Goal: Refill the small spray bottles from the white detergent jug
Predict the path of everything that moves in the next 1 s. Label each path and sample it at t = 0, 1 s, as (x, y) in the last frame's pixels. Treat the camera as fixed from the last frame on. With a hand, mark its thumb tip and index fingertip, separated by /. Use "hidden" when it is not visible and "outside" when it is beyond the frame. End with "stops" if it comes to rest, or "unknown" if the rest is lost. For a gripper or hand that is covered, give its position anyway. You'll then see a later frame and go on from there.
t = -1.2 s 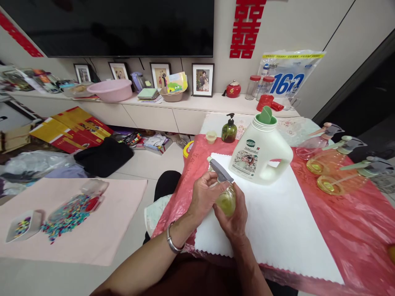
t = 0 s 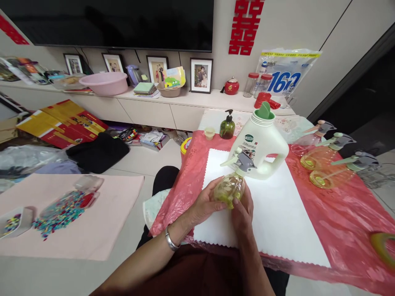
yellow-green spray bottle with grey trigger head: (230, 185) (353, 207)
left hand: (228, 206)/(225, 178) (223, 197)/(225, 183)
right hand: (234, 197)/(240, 177) (331, 203)/(359, 204)

